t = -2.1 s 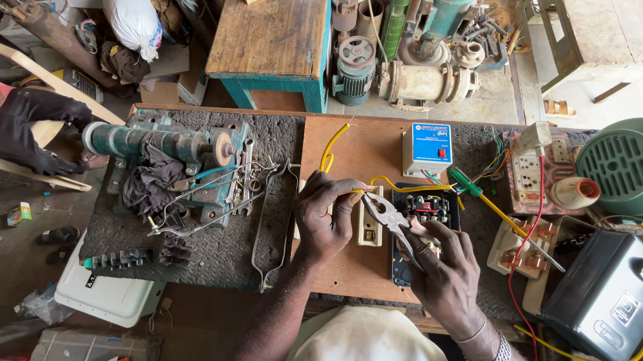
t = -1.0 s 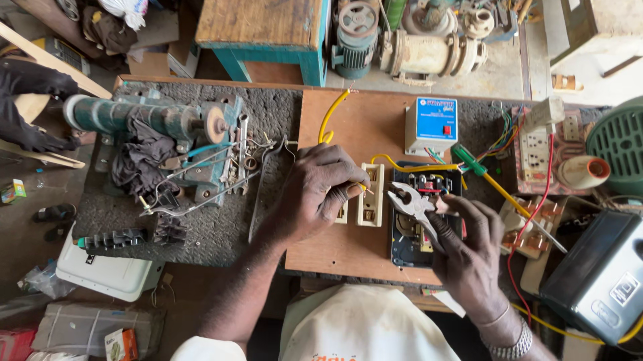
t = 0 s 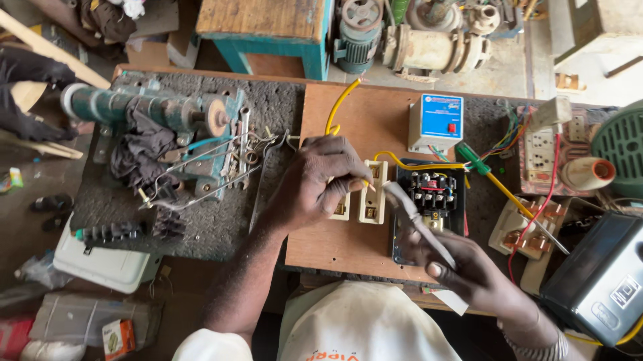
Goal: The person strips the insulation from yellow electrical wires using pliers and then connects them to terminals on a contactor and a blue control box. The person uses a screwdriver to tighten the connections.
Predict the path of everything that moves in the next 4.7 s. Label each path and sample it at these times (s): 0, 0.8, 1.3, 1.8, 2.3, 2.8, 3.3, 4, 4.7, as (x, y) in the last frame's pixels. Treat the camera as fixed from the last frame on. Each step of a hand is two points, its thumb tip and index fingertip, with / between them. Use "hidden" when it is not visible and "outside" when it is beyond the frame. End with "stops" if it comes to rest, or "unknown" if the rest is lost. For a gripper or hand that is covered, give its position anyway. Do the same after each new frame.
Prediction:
metal pliers with reddish handles: (414, 218) (408, 215) (421, 209) (414, 209) (413, 218) (415, 203) (410, 220) (415, 205) (410, 229)
yellow wire: (337, 168) (339, 171) (348, 168) (352, 169) (345, 164) (348, 163) (343, 167) stops
right hand: (427, 270)/(414, 244) (427, 248)/(427, 227) (431, 250)/(433, 217) (440, 235)/(431, 212) (435, 277)/(414, 252) (445, 239)/(434, 206) (428, 253)/(413, 249) (438, 236)/(433, 210) (445, 263)/(410, 255)

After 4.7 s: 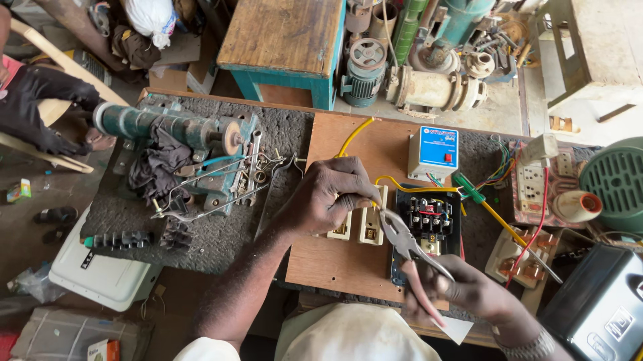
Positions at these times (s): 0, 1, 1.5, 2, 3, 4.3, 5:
metal pliers with reddish handles: (408, 251) (414, 249) (504, 243) (485, 205) (468, 200) stops
green-handled screwdriver with yellow shaft: (498, 220) (498, 220) (498, 220) (498, 220) (491, 232) (507, 233) (521, 212)
yellow wire: (350, 191) (360, 195) (390, 197) (336, 107) (359, 120) stops
yellow wire: (349, 140) (349, 140) (349, 140) (330, 117) (312, 130) stops
short yellow wire: (410, 190) (410, 190) (410, 190) (410, 190) (427, 199) (398, 168) (406, 144)
left hand: (370, 202)/(378, 198) (376, 202)/(381, 198) (354, 211)/(348, 207) (370, 155)/(375, 133) (399, 199)/(401, 188) (405, 179)/(415, 194) (407, 167)/(414, 168)
right hand: (441, 284)/(408, 276) (428, 281)/(414, 277) (484, 273)/(491, 263) (464, 239)/(471, 224) (461, 212)/(471, 207) (514, 239)/(526, 226) (492, 227)/(502, 216)

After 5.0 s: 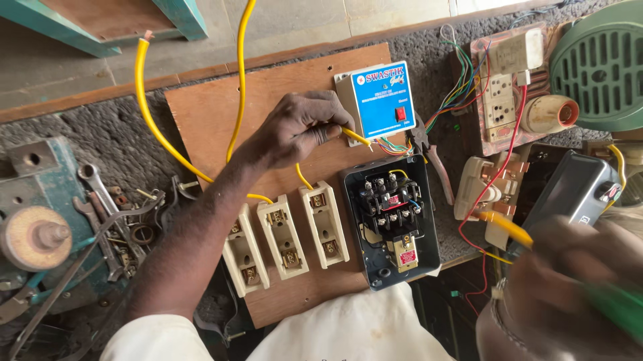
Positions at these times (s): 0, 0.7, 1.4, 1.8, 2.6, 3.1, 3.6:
green-handled screwdriver with yellow shaft: (543, 253) (408, 178) (506, 200) (521, 236) (486, 225) (483, 230) (479, 231)
short yellow wire: (337, 128) (314, 128) (329, 137) (329, 139) (313, 125) stops
left hand: (339, 127)/(350, 128) (341, 125)/(354, 129) (358, 147)/(358, 136) (351, 151)/(355, 142) (350, 148)/(336, 148) (352, 148)/(339, 149) (355, 150)/(345, 150)
right hand: (491, 248)/(509, 246) (367, 162)/(363, 151) (503, 216)/(536, 177) (594, 298)/(586, 245) (532, 249)/(589, 217) (538, 264)/(591, 225) (527, 252)/(595, 229)

